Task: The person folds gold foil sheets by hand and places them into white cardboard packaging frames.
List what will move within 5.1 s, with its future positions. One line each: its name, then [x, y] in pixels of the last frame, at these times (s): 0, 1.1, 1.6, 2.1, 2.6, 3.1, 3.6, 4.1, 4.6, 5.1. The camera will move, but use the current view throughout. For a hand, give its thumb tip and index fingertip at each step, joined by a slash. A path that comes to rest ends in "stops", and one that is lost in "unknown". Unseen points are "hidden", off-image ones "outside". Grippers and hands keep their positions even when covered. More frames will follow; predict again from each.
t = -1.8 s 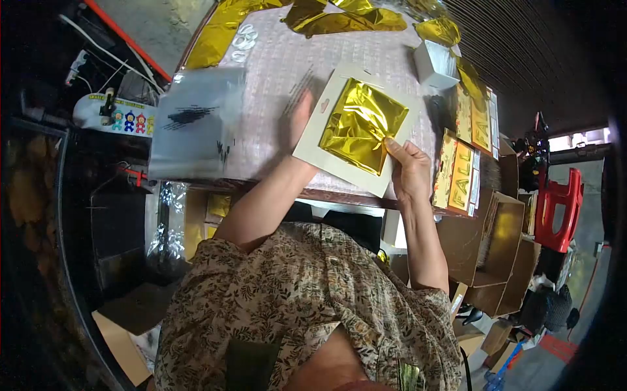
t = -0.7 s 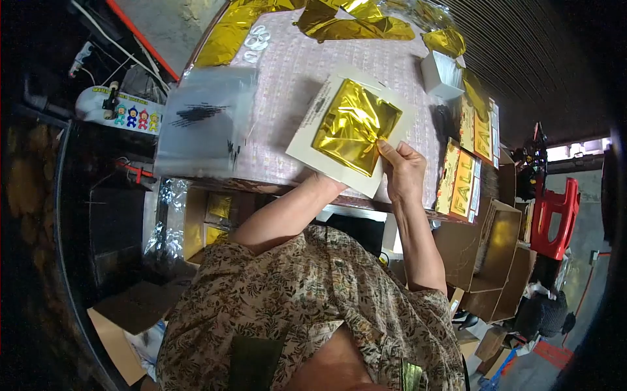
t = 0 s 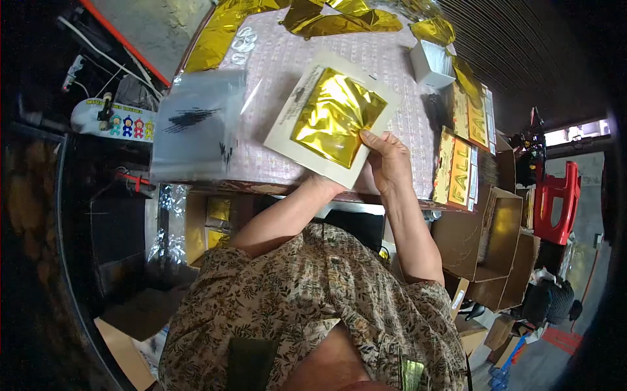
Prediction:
white backing card with folded gold foil: [335, 120] [357, 123] [365, 139] [359, 147] [351, 145] [354, 146] [344, 143] [339, 157] [340, 147] [338, 150]
clear plastic bag with printed text: [301, 108] [348, 120] [363, 139] [359, 147] [351, 145] [354, 146] [344, 143] [339, 155] [340, 145] [338, 148]
left hand: [343, 126]/[359, 123] [316, 109]/[341, 102] [320, 127]/[335, 86] [317, 144]/[330, 96] [320, 138]/[327, 107] [322, 144]/[331, 117] [299, 135]/[299, 111] [329, 109]/[329, 112] [318, 102]/[319, 107] [308, 98]/[318, 100]
right hand: [366, 134]/[367, 134] [384, 141]/[389, 142] [395, 158]/[395, 144] [393, 164]/[391, 152] [384, 160]/[389, 154] [382, 162]/[381, 157] [400, 150]/[398, 145] [392, 135]/[388, 135] [383, 126]/[377, 127] [390, 124]/[385, 123]

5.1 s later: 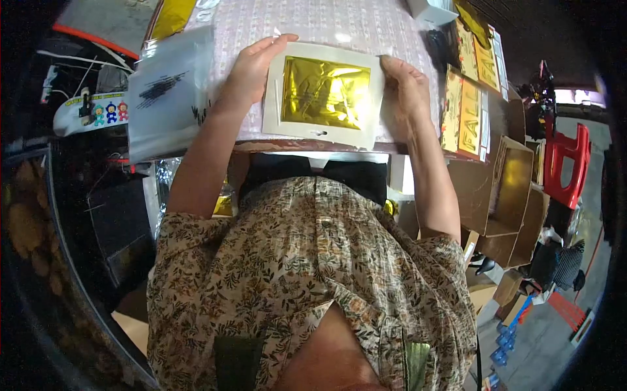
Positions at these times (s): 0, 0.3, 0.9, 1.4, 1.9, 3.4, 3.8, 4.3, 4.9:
white backing card with folded gold foil: [325, 94] [329, 88] [334, 80] [336, 83] [318, 66] [333, 79] [333, 81] [325, 79] [325, 79]
clear plastic bag with printed text: [325, 92] [329, 87] [335, 77] [339, 81] [320, 65] [332, 77] [332, 78] [323, 77] [327, 79]
left hand: [282, 40]/[296, 41] [286, 35]/[298, 32] [303, 20]/[318, 21] [301, 16]/[314, 17] [269, 13]/[285, 13] [288, 37]/[295, 35] [284, 43]/[301, 39] [277, 47]/[304, 39] [321, 80]/[319, 38]
right hand: [385, 61]/[380, 60] [386, 56]/[382, 54] [337, 29]/[336, 17] [324, 12]/[336, 13] [555, 113]/[547, 98] [368, 45]/[364, 40] [375, 54]/[365, 44] [322, 63]/[329, 33] [344, 69]/[364, 42]

